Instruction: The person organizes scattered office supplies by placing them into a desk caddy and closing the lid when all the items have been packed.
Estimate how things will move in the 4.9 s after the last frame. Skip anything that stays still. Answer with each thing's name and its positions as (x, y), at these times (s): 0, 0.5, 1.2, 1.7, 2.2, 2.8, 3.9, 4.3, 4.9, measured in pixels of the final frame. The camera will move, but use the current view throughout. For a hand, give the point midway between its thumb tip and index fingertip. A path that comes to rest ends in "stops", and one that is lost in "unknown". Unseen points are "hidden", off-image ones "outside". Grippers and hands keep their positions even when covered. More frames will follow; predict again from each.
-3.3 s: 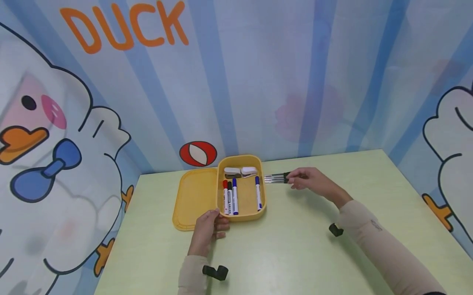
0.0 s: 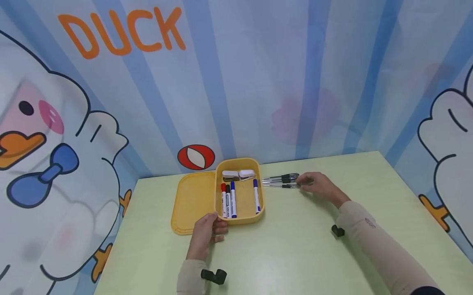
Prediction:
clear pen with black grip: (282, 186) (282, 186) (283, 188) (284, 186) (285, 187) (289, 189) (286, 181) (280, 179) (276, 177)
right hand: (294, 182) (291, 184) (292, 184) (295, 181) (298, 176) (299, 172) (293, 163) (287, 159) (280, 155)

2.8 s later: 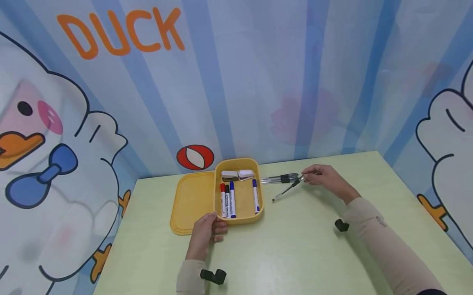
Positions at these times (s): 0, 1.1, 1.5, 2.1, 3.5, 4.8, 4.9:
clear pen with black grip: (288, 188) (285, 181) (279, 179) (275, 177) (265, 175) (249, 192) (248, 192)
right hand: (298, 172) (293, 163) (286, 159) (279, 155) (264, 160) (250, 166) (248, 166)

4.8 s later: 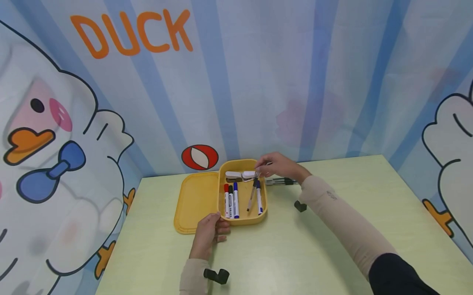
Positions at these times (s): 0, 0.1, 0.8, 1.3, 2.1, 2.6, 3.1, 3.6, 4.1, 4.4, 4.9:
clear pen with black grip: (253, 193) (252, 193) (246, 197) (243, 195) (240, 199) stops
right hand: (254, 167) (252, 167) (245, 172) (242, 173) (247, 171) (256, 172) (267, 174) (275, 175) (285, 177) (291, 177) (297, 178)

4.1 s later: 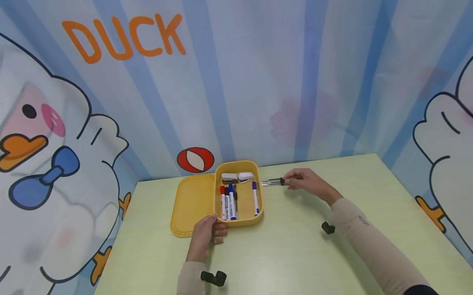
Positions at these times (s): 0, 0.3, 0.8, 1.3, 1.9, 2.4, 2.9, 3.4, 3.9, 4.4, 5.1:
right hand: (281, 178) (286, 178) (293, 178) (297, 176) (295, 178) (294, 181) (293, 179) (293, 177) (293, 177) (292, 182) (289, 184)

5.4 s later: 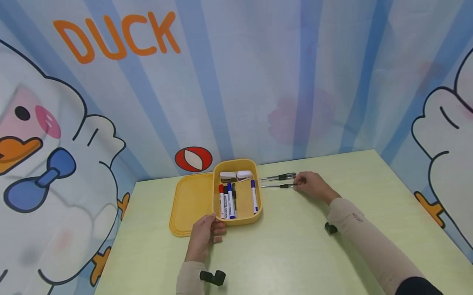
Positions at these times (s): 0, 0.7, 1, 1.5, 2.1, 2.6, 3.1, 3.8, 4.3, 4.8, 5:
clear pen with black grip: (279, 187) (280, 183) (281, 182) (283, 181) (284, 182) (283, 181) (282, 181) (281, 178) (276, 177) (267, 178) (263, 179)
right hand: (289, 183) (290, 180) (292, 178) (293, 173) (294, 172) (294, 170) (293, 169) (292, 165) (285, 163) (276, 162) (273, 163)

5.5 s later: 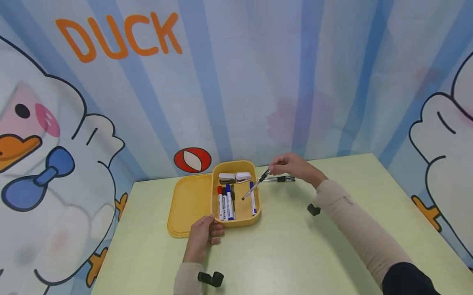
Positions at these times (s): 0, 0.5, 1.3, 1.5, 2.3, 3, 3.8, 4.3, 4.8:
clear pen with black grip: (256, 184) (254, 188) (245, 195) (245, 195) (244, 198) (240, 198) (245, 202) stops
right hand: (267, 167) (264, 168) (254, 173) (253, 174) (245, 176) (238, 176) (244, 173) (254, 173) (263, 177)

